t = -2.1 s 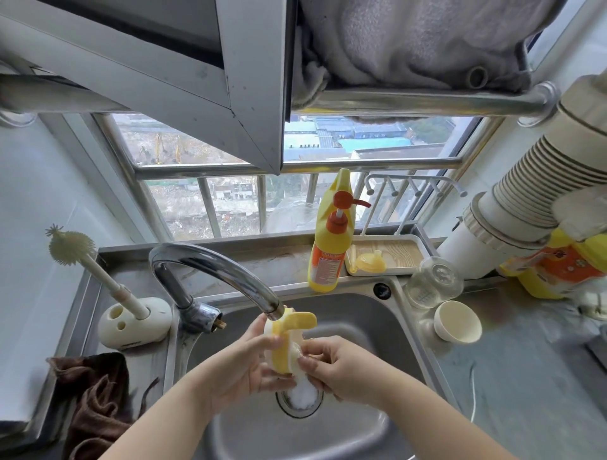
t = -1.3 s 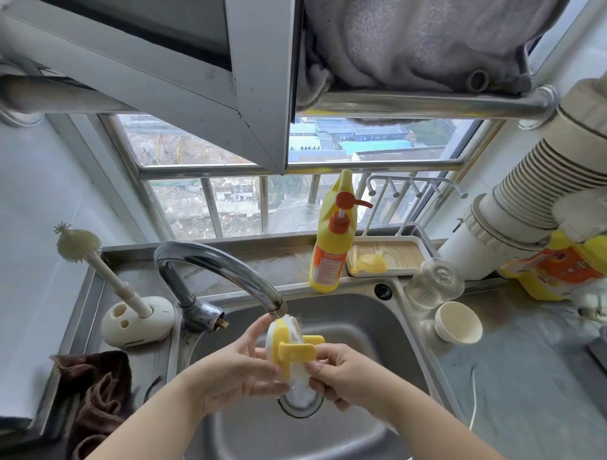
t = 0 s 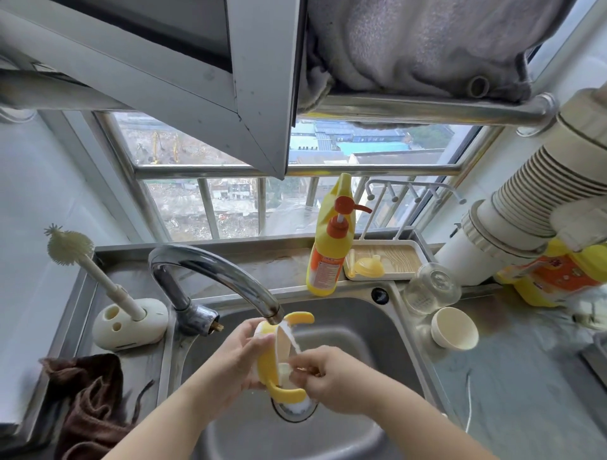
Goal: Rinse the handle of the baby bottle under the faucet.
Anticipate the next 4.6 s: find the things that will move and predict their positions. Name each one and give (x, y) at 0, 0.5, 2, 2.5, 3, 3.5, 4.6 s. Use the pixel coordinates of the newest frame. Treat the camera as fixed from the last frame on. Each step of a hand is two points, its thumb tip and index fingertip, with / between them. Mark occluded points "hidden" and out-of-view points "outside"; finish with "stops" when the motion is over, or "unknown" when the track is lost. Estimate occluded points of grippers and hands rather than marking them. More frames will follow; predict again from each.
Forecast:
yellow baby bottle handle ring: (274, 357) (272, 355) (284, 347) (283, 353) (287, 350) (285, 354) (282, 360)
white long-handled bottle brush: (285, 371) (286, 379) (298, 361) (295, 367) (304, 354) (297, 356) (306, 369)
left hand: (286, 341)/(283, 328) (285, 344)/(293, 329) (281, 351)/(297, 326) (284, 327)/(297, 323) (293, 325)/(299, 321) (299, 365)/(295, 327) (298, 336)/(290, 331)
right hand: (289, 365)/(277, 365) (289, 375)/(273, 369) (302, 356)/(290, 365) (314, 369)/(287, 348) (323, 363)/(292, 331) (297, 354)/(283, 366) (315, 364)/(302, 353)

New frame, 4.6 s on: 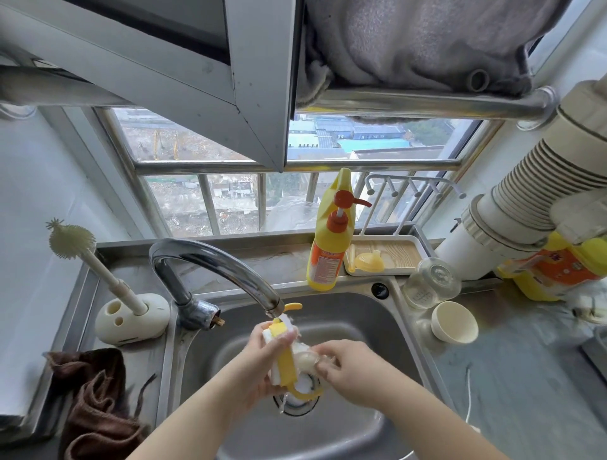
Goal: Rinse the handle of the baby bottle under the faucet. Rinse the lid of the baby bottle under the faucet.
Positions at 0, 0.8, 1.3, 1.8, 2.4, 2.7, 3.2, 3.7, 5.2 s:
yellow baby bottle handle ring: (283, 353) (320, 349) (375, 308) (417, 201) (402, 197) stops
white long-handled bottle brush: (306, 361) (363, 330) (420, 278) (474, 199) (465, 211) (470, 219) (488, 304) (453, 322) (305, 317)
white baby bottle lid: (454, 322) (454, 322) (454, 322) (454, 322) (454, 322) (454, 322) (454, 322) (415, 345) (298, 341)
left hand: (298, 329)/(290, 325) (315, 366)/(311, 360) (369, 327)/(370, 326) (420, 211)/(401, 215) (404, 206)/(385, 210) (405, 216)/(389, 220) (450, 319)/(433, 319) (396, 348)/(405, 351) (291, 337)/(296, 334)
right hand: (315, 356)/(303, 346) (358, 345)/(351, 342) (418, 291)/(411, 271) (473, 210)/(467, 194) (461, 222)/(465, 211) (466, 231)/(470, 222) (490, 319)/(480, 299) (460, 361)/(451, 314) (321, 337)/(304, 307)

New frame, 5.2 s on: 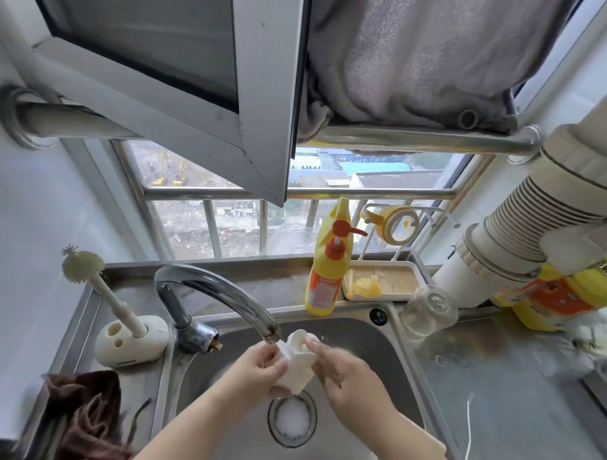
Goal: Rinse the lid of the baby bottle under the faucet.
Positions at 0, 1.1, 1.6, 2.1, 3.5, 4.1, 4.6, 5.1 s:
white long-handled bottle brush: (302, 343) (294, 345) (291, 345) (293, 346) (299, 345) (298, 352) (298, 358) (299, 359)
white baby bottle lid: (294, 368) (282, 376) (278, 371) (280, 373) (288, 374) (282, 368) (273, 363) (278, 367)
left hand: (288, 364)/(292, 361) (283, 365)/(282, 368) (282, 354)/(279, 359) (280, 352)/(283, 359) (289, 362)/(291, 362) (277, 345)/(289, 355) (268, 342)/(278, 351) (281, 360)/(283, 356)
right hand: (317, 365)/(301, 334) (306, 363)/(292, 340) (305, 360)/(293, 335) (299, 358)/(287, 334) (306, 357)/(291, 332) (307, 369)/(295, 339) (306, 377)/(294, 341) (306, 374)/(291, 346)

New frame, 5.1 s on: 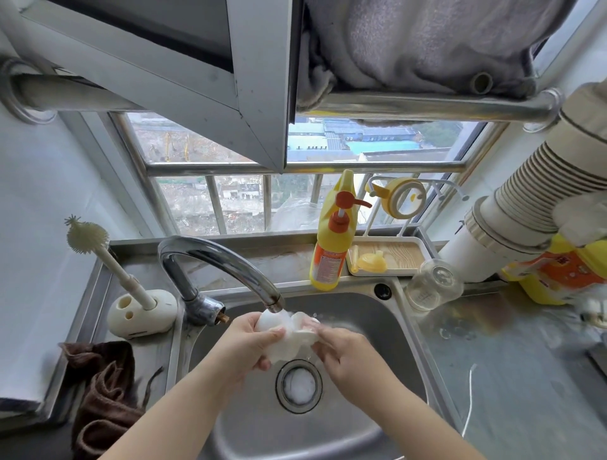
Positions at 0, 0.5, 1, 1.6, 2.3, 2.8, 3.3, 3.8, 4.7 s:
white long-handled bottle brush: (303, 328) (304, 315) (293, 327) (284, 345) (290, 335) (297, 314) (299, 311) (294, 335) (285, 343)
white baby bottle lid: (282, 335) (289, 362) (272, 338) (265, 327) (277, 323) (278, 338) (277, 333) (276, 322) (272, 324)
left hand: (286, 330)/(287, 326) (292, 345)/(282, 354) (284, 334)/(289, 319) (280, 343)/(284, 315) (293, 357)/(287, 293) (286, 332)/(292, 318) (290, 329)/(290, 309) (293, 347)/(287, 300) (289, 337)/(282, 308)
right hand: (310, 342)/(295, 317) (294, 335)/(290, 297) (290, 333)/(282, 310) (283, 339)/(268, 342) (289, 329)/(282, 343) (328, 353)/(295, 325) (321, 349)/(290, 320) (289, 327)/(286, 344) (286, 343)/(274, 349)

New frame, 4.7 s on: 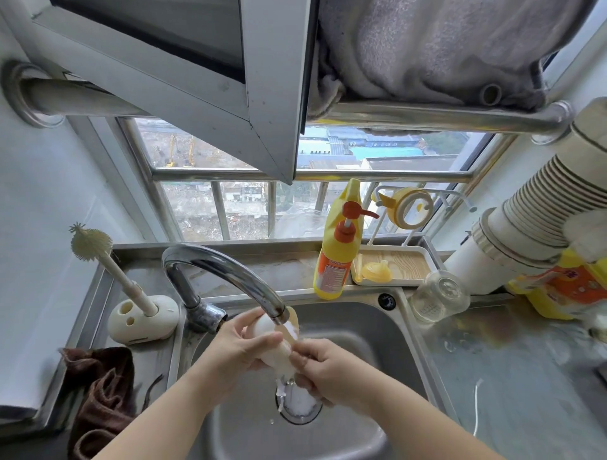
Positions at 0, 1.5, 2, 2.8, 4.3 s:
white long-handled bottle brush: (288, 355) (292, 357) (299, 358) (300, 348) (304, 326)
white baby bottle lid: (275, 335) (282, 339) (281, 340) (285, 339) (289, 348)
left hand: (293, 350)/(285, 319) (295, 342)/(290, 326) (298, 357)/(288, 330) (306, 347)/(289, 320) (298, 337)/(292, 335)
right hand: (289, 354)/(276, 360) (296, 350)/(274, 340) (300, 351)/(283, 351) (314, 359)/(289, 335) (324, 380)/(293, 339)

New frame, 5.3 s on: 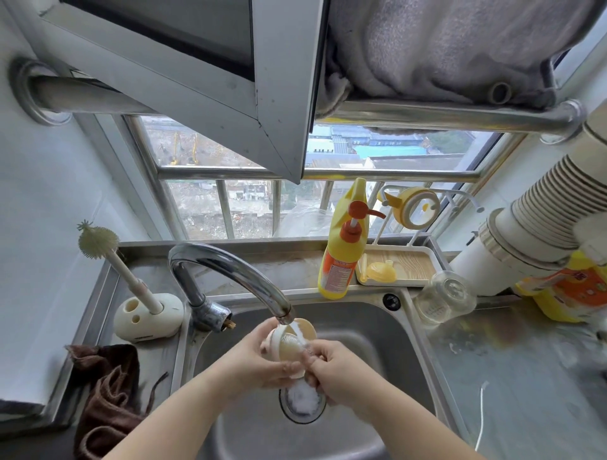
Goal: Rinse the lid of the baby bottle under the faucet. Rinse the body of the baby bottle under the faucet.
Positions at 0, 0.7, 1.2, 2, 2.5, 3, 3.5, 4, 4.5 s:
white long-handled bottle brush: (292, 349) (295, 360) (317, 359) (415, 349) (459, 290) (450, 274) (477, 286) (513, 315) (405, 337)
white baby bottle lid: (289, 343) (284, 343) (297, 378) (363, 360) (400, 260) (392, 261) (396, 264) stops
clear baby bottle body: (445, 298) (445, 298) (445, 298) (445, 298) (445, 298) (445, 298) (445, 298) (445, 299) (344, 347)
left hand: (311, 375)/(301, 332) (301, 348)/(285, 329) (302, 340)/(301, 378) (384, 354)/(359, 347) (417, 253)/(385, 253) (404, 263)/(379, 249) (451, 305)/(439, 270) (473, 319)/(445, 267) (381, 374)/(340, 314)
right hand: (299, 350)/(298, 370) (301, 358)/(291, 368) (304, 385)/(305, 350) (417, 361)/(409, 336) (461, 304)/(462, 283) (447, 288)/(445, 274) (478, 298)/(473, 282) (512, 329)/(509, 311) (416, 342)/(403, 326)

